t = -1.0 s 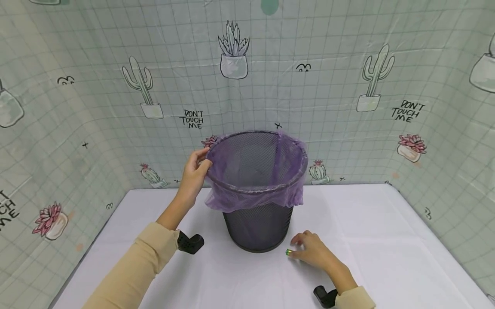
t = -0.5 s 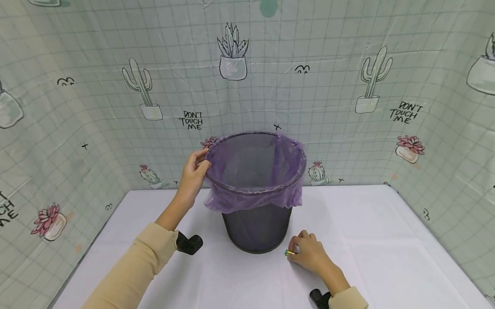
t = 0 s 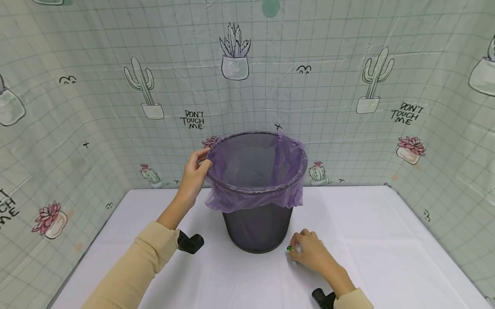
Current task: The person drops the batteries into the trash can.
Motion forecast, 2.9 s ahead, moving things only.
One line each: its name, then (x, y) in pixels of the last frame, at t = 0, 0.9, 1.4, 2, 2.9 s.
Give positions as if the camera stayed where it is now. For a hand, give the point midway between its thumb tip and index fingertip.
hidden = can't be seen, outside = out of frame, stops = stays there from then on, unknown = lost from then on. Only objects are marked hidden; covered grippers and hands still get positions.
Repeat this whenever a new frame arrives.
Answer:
small green and yellow battery: (290, 250) (304, 224) (309, 188) (289, 172) hidden
right hand: (292, 251) (308, 219) (314, 182) (292, 169) (294, 181)

